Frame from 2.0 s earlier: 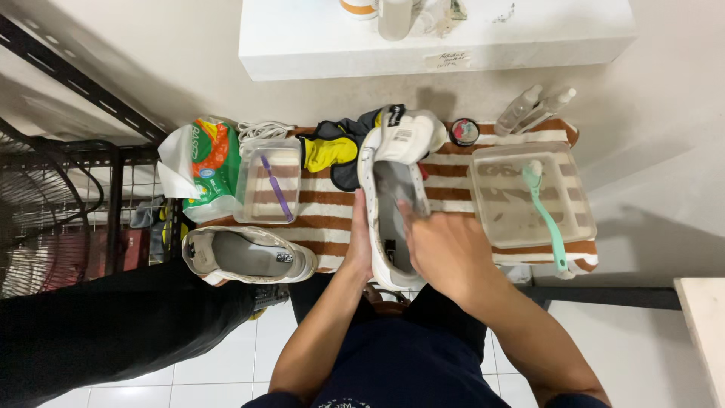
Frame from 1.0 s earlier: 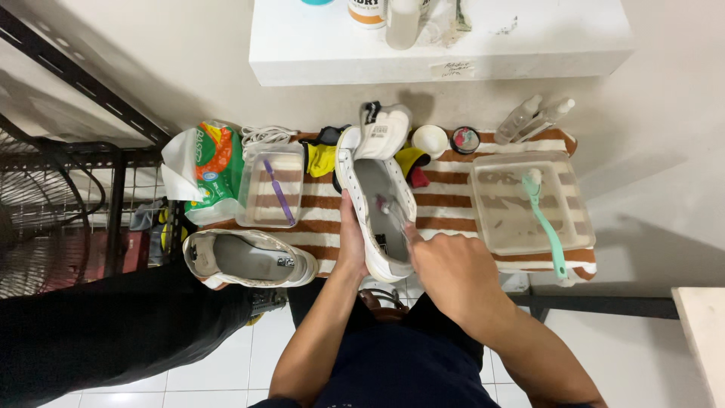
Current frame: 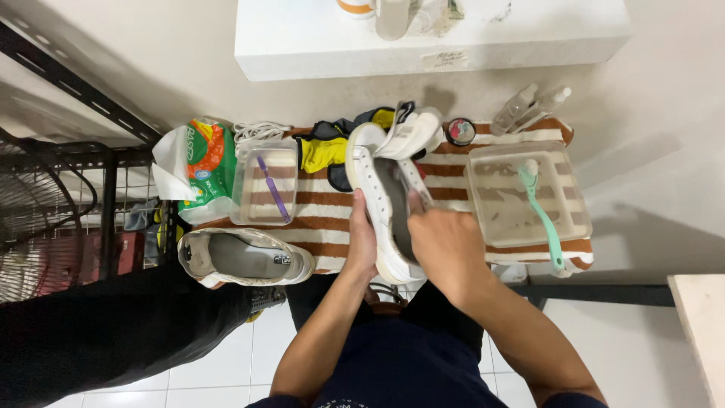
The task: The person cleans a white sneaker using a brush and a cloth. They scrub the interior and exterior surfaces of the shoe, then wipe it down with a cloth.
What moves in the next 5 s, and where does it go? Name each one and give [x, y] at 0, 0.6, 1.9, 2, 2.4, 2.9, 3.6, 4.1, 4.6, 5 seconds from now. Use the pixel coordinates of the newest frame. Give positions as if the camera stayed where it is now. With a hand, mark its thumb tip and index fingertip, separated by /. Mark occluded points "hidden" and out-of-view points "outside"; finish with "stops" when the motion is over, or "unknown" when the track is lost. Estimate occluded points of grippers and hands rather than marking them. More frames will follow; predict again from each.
red and clear toothbrush: [407, 190] [400, 196] [390, 189] [394, 197] [381, 200] [385, 205] [401, 185] [395, 190] stops
right hand: [423, 221]/[419, 203] [404, 234]/[403, 212] [395, 230]/[396, 221] [404, 239]/[400, 230] [391, 237]/[388, 230] [394, 242]/[400, 244] [400, 221]/[404, 204] [403, 228]/[401, 206] [399, 237]/[400, 214] [397, 230]/[397, 208]

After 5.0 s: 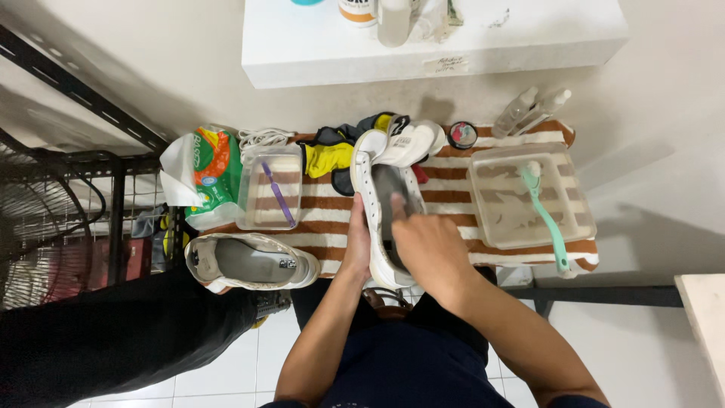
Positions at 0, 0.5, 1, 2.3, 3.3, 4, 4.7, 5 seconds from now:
white sneaker: [386, 204] [389, 206] [390, 207] [377, 199] [378, 198] [387, 198] [381, 198] [376, 192]
red and clear toothbrush: [394, 194] [396, 188] [391, 188] [409, 228] [403, 206] [388, 196] [390, 194] [392, 209]
left hand: [357, 189]/[379, 188] [364, 187]/[386, 185] [371, 188]/[392, 193] [348, 185]/[365, 185] [351, 179]/[368, 178] [360, 188]/[385, 183] [351, 188]/[378, 186] [350, 179]/[372, 183]
right hand: [400, 232]/[400, 211] [409, 229]/[404, 200] [404, 226]/[398, 207] [425, 255]/[428, 246] [421, 256]/[418, 227] [396, 247]/[392, 222] [403, 237]/[407, 240] [404, 241]/[421, 247]

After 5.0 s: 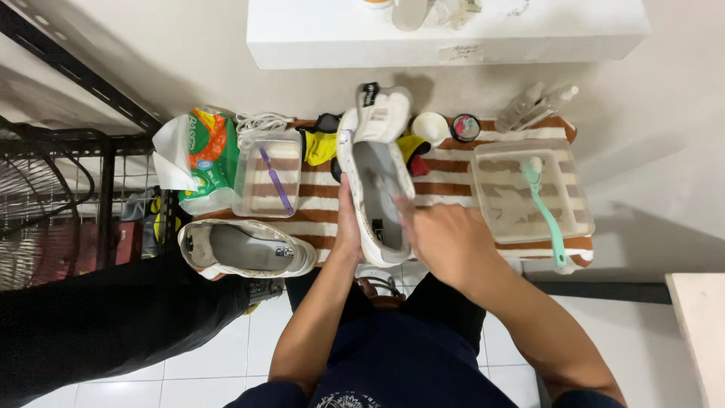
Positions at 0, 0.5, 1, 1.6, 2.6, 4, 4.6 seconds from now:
white sneaker: [377, 181] [391, 195] [399, 198] [401, 197] [398, 194] [362, 179] [366, 181]
red and clear toothbrush: [394, 198] [414, 201] [423, 167] [423, 175] [413, 221] [397, 232] [406, 237]
left hand: [352, 167]/[373, 172] [368, 158]/[402, 195] [370, 165]/[397, 177] [373, 174]/[399, 182] [370, 167]/[404, 177] [324, 165]/[341, 161] [332, 167]/[357, 169]
right hand: [405, 232]/[422, 238] [450, 191]/[439, 195] [451, 155]/[441, 160] [455, 163]/[440, 167] [424, 213]/[411, 228] [413, 262]/[422, 258] [425, 275]/[424, 260]

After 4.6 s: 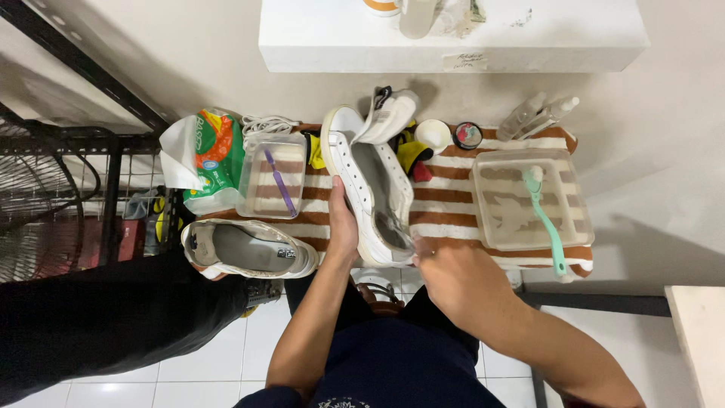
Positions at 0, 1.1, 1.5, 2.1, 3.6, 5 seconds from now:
white sneaker: [369, 185] [374, 186] [363, 180] [368, 182] [346, 176] [373, 179]
red and clear toothbrush: [408, 240] [408, 209] [407, 233] [408, 217] hidden [459, 202]
gray and yellow cloth: [409, 148] [409, 148] [409, 148] [409, 148] [409, 148] [385, 208]
left hand: [336, 169]/[361, 173] [341, 178]/[365, 185] [331, 174]/[352, 175] [338, 171]/[358, 167] [313, 170]/[348, 172] [350, 173]/[379, 175]
right hand: [425, 278]/[425, 264] [417, 234]/[423, 236] [424, 263]/[434, 266] [420, 255]/[431, 256] [411, 195]/[420, 172] [380, 210]/[379, 201]

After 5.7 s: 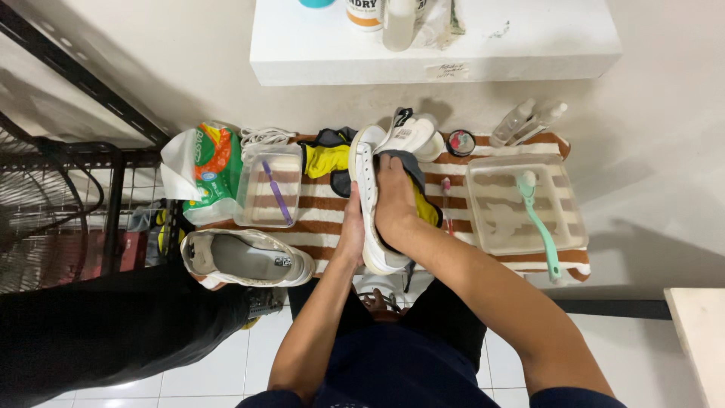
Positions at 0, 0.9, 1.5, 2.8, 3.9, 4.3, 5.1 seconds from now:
gray and yellow cloth: [417, 190] [415, 184] [417, 227] [413, 222] [417, 201] [415, 222] [437, 204]
left hand: [355, 176]/[373, 178] [352, 176]/[371, 178] [362, 168]/[373, 173] [362, 171]/[365, 165] [367, 171]/[372, 174] [360, 172]/[369, 173] [369, 164]/[381, 167]
right hand: [390, 195]/[382, 181] [373, 182]/[373, 193] [396, 245]/[386, 243] [390, 242]/[391, 234] [377, 203]/[377, 195] [400, 246]/[393, 245] [376, 188]/[377, 170]

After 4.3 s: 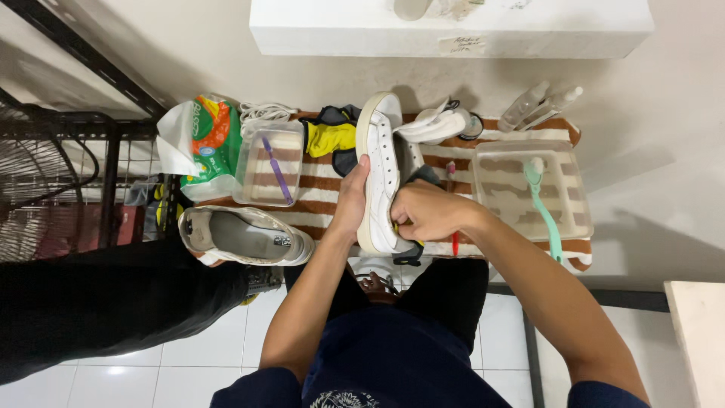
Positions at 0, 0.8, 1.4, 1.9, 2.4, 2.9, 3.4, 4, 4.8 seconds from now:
white sneaker: [384, 176] [384, 178] [373, 173] [354, 182] [343, 170] [351, 178] [353, 171] [351, 174] [359, 182]
red and clear toothbrush: [453, 198] [453, 198] [453, 198] [453, 198] [453, 198] [453, 198] [448, 177] [468, 192] [515, 201]
gray and yellow cloth: [419, 210] [448, 192] [412, 193] [403, 129] [387, 136] stops
small red sponge: hidden hidden hidden [426, 244] [422, 241] [435, 153] [446, 148] stops
left hand: [365, 157]/[373, 158] [374, 148]/[386, 152] [353, 155]/[372, 157] [319, 157]/[338, 159] [313, 158]/[343, 160] [324, 166]/[360, 165] [323, 160]/[368, 157] [327, 167]/[347, 168] [330, 179]/[354, 168]
right hand: [403, 233]/[395, 232] [380, 173]/[381, 155] [399, 230]/[393, 229] [434, 116]/[437, 92] [419, 266]/[415, 222] [438, 161]/[438, 155] [452, 208]/[464, 192] [492, 214]/[499, 210] [545, 218]/[532, 210]

